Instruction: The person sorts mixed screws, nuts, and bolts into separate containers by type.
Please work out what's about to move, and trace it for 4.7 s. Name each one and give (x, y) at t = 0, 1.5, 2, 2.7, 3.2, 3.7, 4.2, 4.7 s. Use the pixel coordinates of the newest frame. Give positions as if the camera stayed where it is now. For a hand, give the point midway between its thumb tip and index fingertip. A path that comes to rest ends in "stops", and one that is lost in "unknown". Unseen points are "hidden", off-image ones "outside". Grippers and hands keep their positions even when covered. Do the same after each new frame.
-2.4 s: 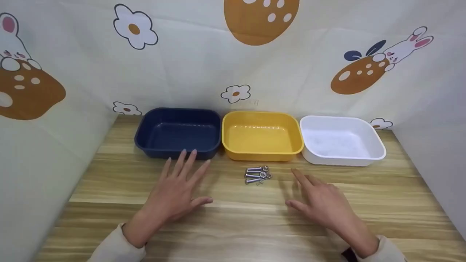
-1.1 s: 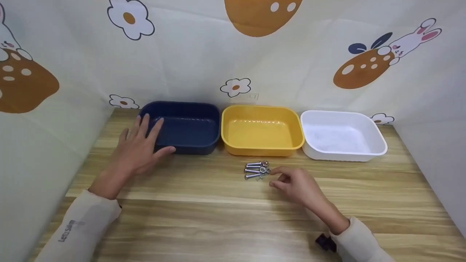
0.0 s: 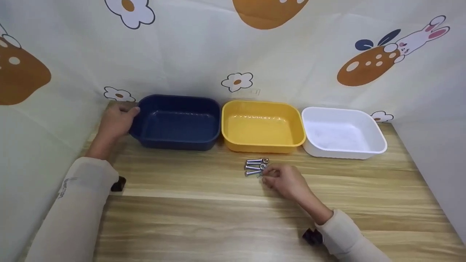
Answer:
tiny silver screw: (258, 177) hidden hidden hidden (207, 134) (204, 135) (202, 136) (199, 136)
right hand: (260, 180) (260, 178) (251, 174) (229, 156) (205, 138) (198, 130) (198, 132) (198, 137)

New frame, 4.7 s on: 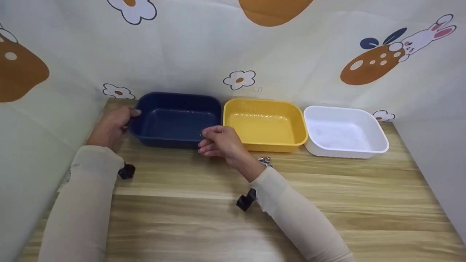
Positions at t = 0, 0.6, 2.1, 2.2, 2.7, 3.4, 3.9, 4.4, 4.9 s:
tiny silver screw: hidden hidden hidden hidden hidden hidden (259, 175) (256, 172) (240, 158)
right hand: (199, 136) (208, 144) (259, 176) (259, 177) (256, 180) (257, 183) (257, 183) (254, 177) (238, 160)

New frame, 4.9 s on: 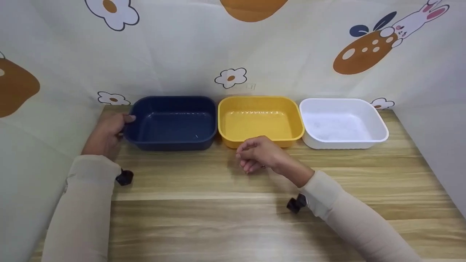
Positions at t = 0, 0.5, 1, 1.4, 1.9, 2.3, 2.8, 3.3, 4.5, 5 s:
tiny silver screw: (237, 156) (209, 146) (197, 132) (190, 128) (192, 122) (193, 122) hidden hidden hidden hidden
right hand: (235, 159) (206, 147) (195, 134) (188, 129) (190, 122) (191, 121) (192, 124) (195, 129) (235, 153) (250, 158)

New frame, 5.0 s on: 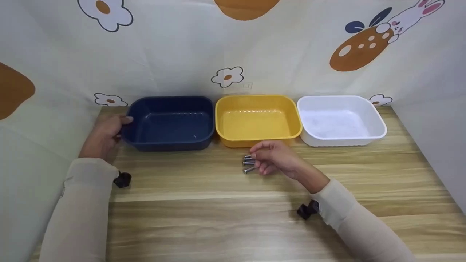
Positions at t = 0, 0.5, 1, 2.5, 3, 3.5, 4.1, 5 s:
right hand: (248, 157) (257, 165) (259, 169) (257, 166) stops

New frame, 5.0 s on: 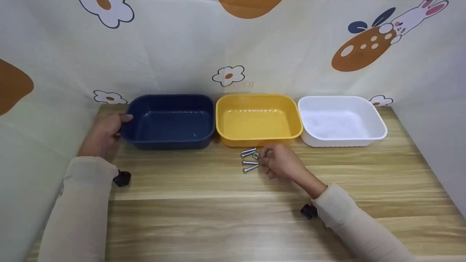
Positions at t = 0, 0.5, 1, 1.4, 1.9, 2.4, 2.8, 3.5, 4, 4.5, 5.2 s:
tiny silver screw: (260, 158) (248, 151) (234, 141) (223, 134) (205, 127) (194, 126) (193, 127) hidden hidden hidden hidden
left hand: (131, 117) (131, 117) (130, 117) (130, 117) (131, 117) (131, 117) (129, 117) (132, 117) (130, 117) (124, 97) (186, 103)
right hand: (258, 164) (246, 153) (232, 141) (219, 135) (203, 128) (192, 126) (191, 127) (190, 129) (191, 128) (213, 127) (248, 148)

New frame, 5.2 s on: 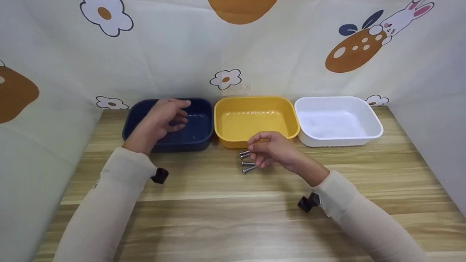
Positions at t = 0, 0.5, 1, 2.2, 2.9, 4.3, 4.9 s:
silver bolt: (248, 164) (248, 164) (248, 164) (245, 165) (247, 140) (267, 136) hidden
left hand: (185, 106) (203, 117) (211, 125) (207, 122) (212, 125) (210, 123) (208, 121)
right hand: (246, 149) (255, 163) (252, 169) (246, 175) (244, 144) (260, 119) (260, 131)

